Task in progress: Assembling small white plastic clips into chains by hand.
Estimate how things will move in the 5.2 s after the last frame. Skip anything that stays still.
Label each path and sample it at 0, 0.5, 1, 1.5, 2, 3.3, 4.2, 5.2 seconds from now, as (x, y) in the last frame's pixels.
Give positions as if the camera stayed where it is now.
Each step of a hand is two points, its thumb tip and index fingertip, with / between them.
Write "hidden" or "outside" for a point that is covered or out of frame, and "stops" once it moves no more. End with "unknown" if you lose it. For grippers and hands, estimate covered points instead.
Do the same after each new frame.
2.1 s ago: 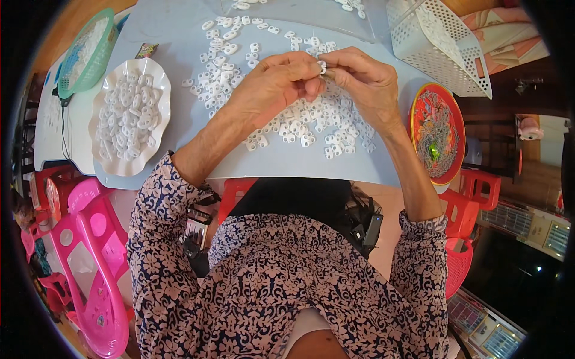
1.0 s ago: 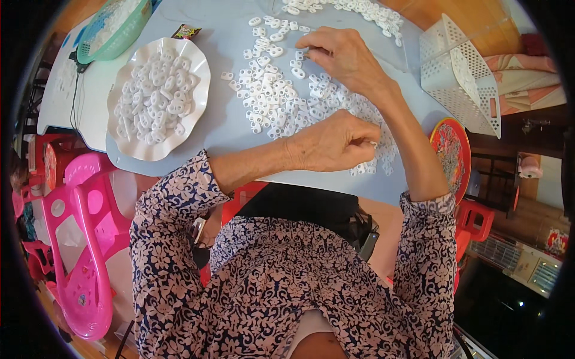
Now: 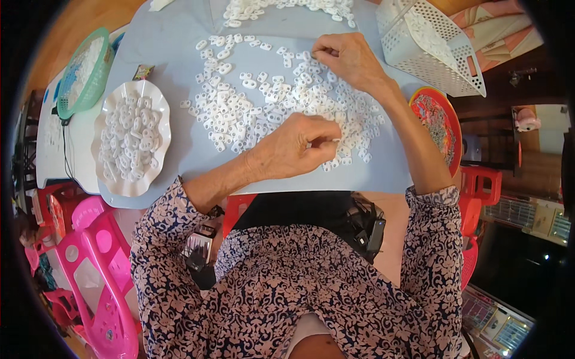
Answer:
small white plastic clip: (336, 140) (337, 141) (338, 143) (328, 138) (322, 133) (325, 135) (303, 86) (307, 87)
left hand: (328, 147)/(330, 144) (330, 149)/(329, 145) (331, 151)/(327, 148) (322, 146)/(325, 141) (316, 141)/(318, 136) (319, 142)/(320, 139) (300, 91)/(302, 102) (302, 91)/(302, 103)
right hand: (317, 56)/(316, 52) (308, 18)/(301, 7) (295, 12)/(289, 10) (353, 65)/(354, 63) (428, 103)/(427, 99) (426, 106)/(425, 106) (316, 89)/(306, 82) (317, 85)/(312, 76)

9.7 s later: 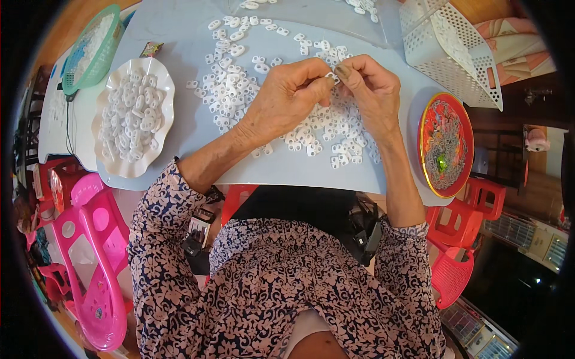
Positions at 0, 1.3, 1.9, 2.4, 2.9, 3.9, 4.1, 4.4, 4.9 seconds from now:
left hand: (329, 81)/(327, 91) (261, 35)/(267, 39) (247, 42)/(248, 36) (282, 67)/(287, 61) (271, 61)/(274, 59) (315, 87)/(322, 81) (295, 78)/(299, 73) (259, 59)/(262, 53) (246, 57)/(248, 52)
right hand: (341, 68)/(338, 72) (346, 67)/(342, 67) (348, 63)/(340, 68) (361, 56)/(354, 55) (362, 56)/(355, 52) (360, 58)/(357, 48) (362, 60)/(358, 47) (358, 57)/(356, 48) (354, 64)/(351, 50)

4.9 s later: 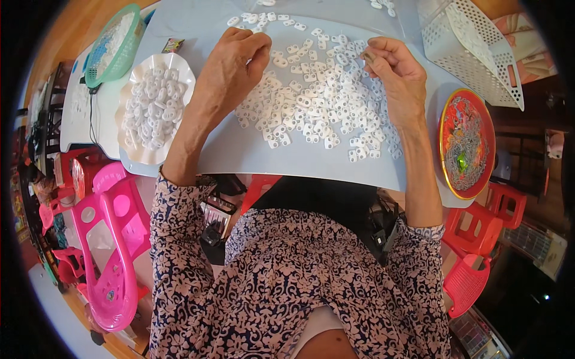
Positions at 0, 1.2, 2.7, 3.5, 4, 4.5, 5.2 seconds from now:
small white plastic clip: hidden hidden (337, 63) (343, 65) (345, 70) (345, 73) (346, 75)
left hand: (264, 51)/(266, 46) (273, 54)/(271, 52) (334, 68)/(337, 74) (340, 68)/(341, 78) (341, 74)/(341, 86) (337, 73)/(339, 85) (340, 83)/(338, 90)
right hand: (371, 57)/(368, 44) (370, 59)/(366, 46) (352, 71)/(346, 62) (352, 63)/(352, 45) (352, 68)/(350, 69) (354, 67)/(351, 70) (354, 74)/(348, 63)

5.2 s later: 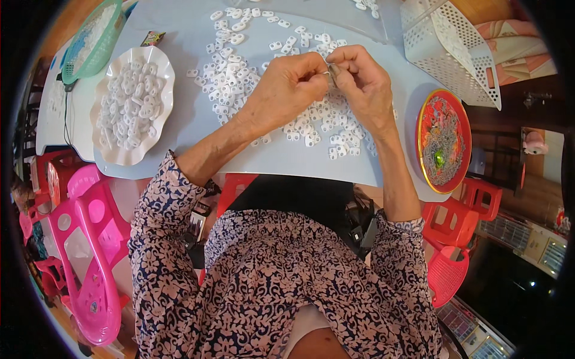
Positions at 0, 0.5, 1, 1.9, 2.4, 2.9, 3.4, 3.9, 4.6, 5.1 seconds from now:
small white plastic clip: (329, 74) (330, 77) (332, 70) (338, 64) (333, 62) (327, 59) (336, 60) (339, 54) (349, 54) (338, 58)
white oval plastic clip cover: hidden hidden hidden hidden (254, 42) (321, 57) (328, 52) (321, 43) (328, 50) (324, 51)
left hand: (322, 81)/(320, 89) (323, 76)/(323, 89) (324, 74)/(325, 82) (300, 58)/(298, 57) (248, 49)/(248, 44) (316, 67)/(314, 62) (326, 58)/(330, 67) (315, 41)/(323, 41) (323, 53)/(325, 54) (315, 45)/(325, 56)
right hand: (336, 73)/(331, 62) (339, 67)/(334, 71) (340, 60)/(339, 72) (341, 60)/(338, 63) (337, 64)/(332, 65) (339, 58)/(331, 58) (347, 59)/(341, 56) (345, 58)/(338, 51) (349, 57)/(345, 43) (340, 67)/(337, 49)

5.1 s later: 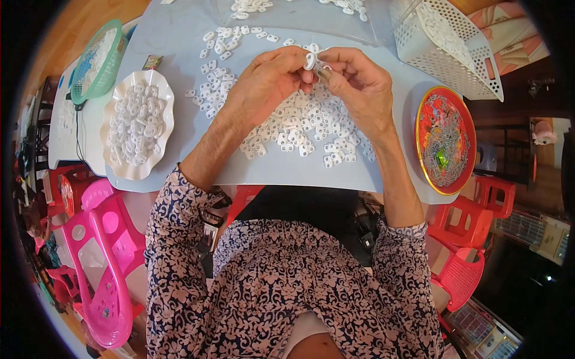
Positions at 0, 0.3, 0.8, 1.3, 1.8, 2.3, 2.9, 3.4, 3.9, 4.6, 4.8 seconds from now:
white oval plastic clip cover: (310, 61) (313, 62) (317, 66) (316, 62) (308, 61) (309, 59) (315, 61) (316, 62) (318, 69) (320, 77) (318, 75)
left hand: (300, 56)/(312, 66) (301, 57)/(312, 64) (311, 68)/(322, 69) (309, 64)/(317, 65) (298, 57)/(307, 63) (300, 58)/(307, 64) (311, 70)/(311, 80) (310, 65)/(304, 80) (308, 65)/(304, 76) (309, 73)/(304, 88) (307, 69)/(303, 83)
right hand: (325, 76)/(321, 58) (328, 75)/(323, 56) (332, 63)/(327, 54) (334, 66)/(330, 53) (321, 80)/(316, 62) (325, 78)/(321, 59) (324, 76)/(321, 55) (322, 77)/(320, 57) (309, 83)/(317, 62) (311, 89)/(323, 74) (311, 87)/(320, 70)

